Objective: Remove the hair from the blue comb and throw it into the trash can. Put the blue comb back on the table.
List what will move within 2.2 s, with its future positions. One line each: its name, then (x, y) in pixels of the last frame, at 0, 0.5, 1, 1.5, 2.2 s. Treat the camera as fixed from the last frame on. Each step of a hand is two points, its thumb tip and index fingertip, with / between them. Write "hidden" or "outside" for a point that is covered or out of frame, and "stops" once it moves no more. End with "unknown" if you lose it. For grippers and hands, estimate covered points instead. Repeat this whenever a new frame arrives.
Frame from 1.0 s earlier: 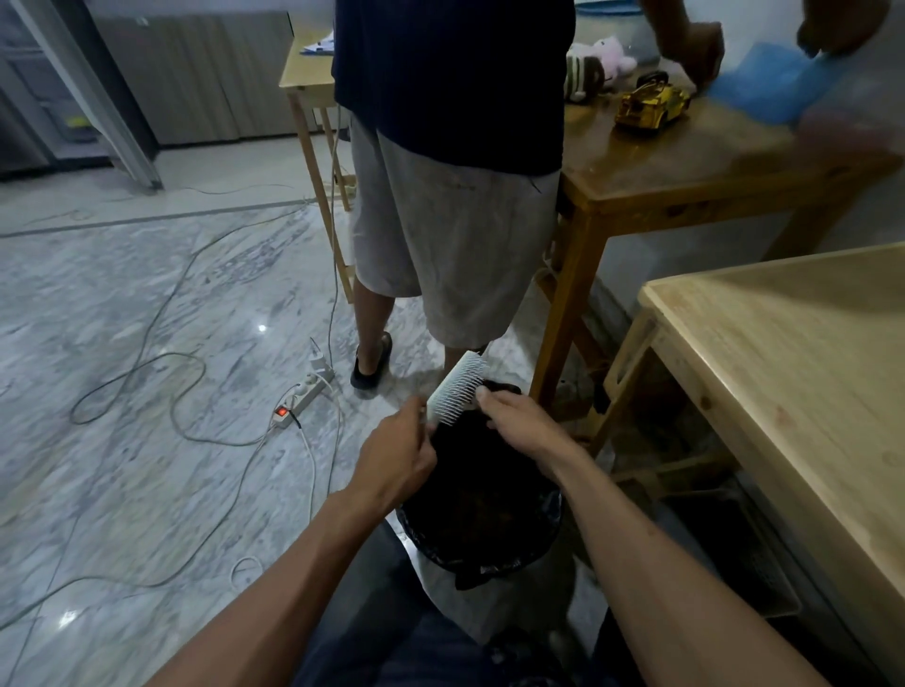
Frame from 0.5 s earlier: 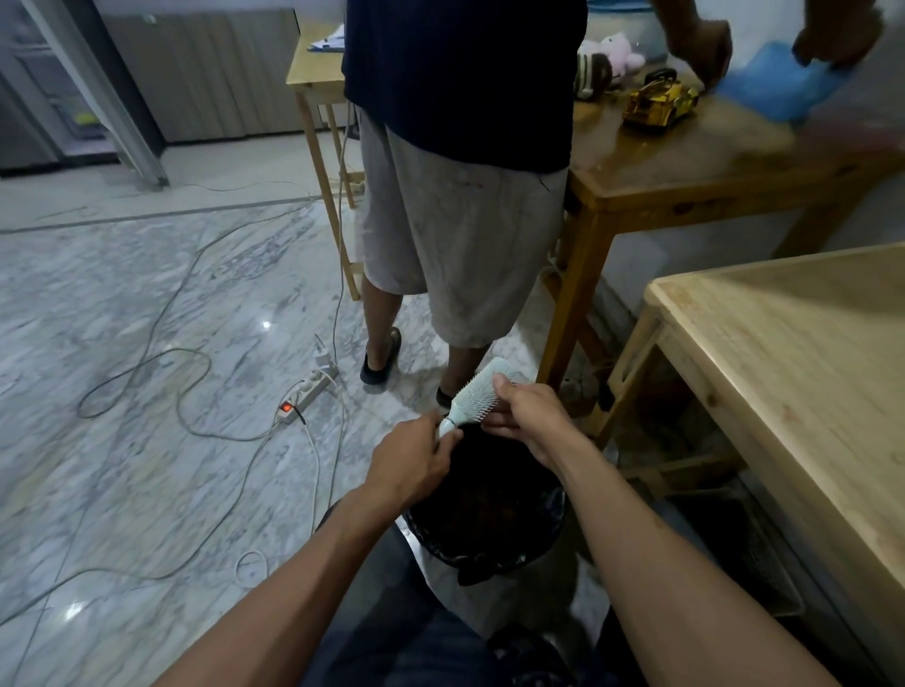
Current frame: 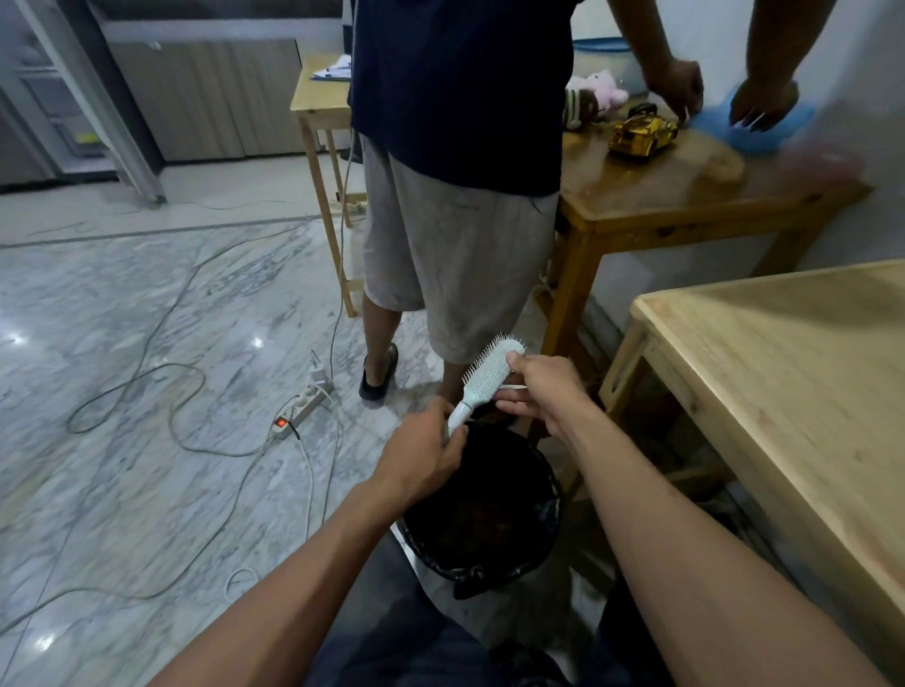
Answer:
light blue hairbrush comb: (482, 381) (559, 301) outside outside outside
left hand: (463, 420)/(452, 415) (540, 350)/(526, 344) (892, 368)/(872, 352) outside outside
right hand: (508, 356)/(500, 365) (576, 276)/(579, 283) outside outside outside

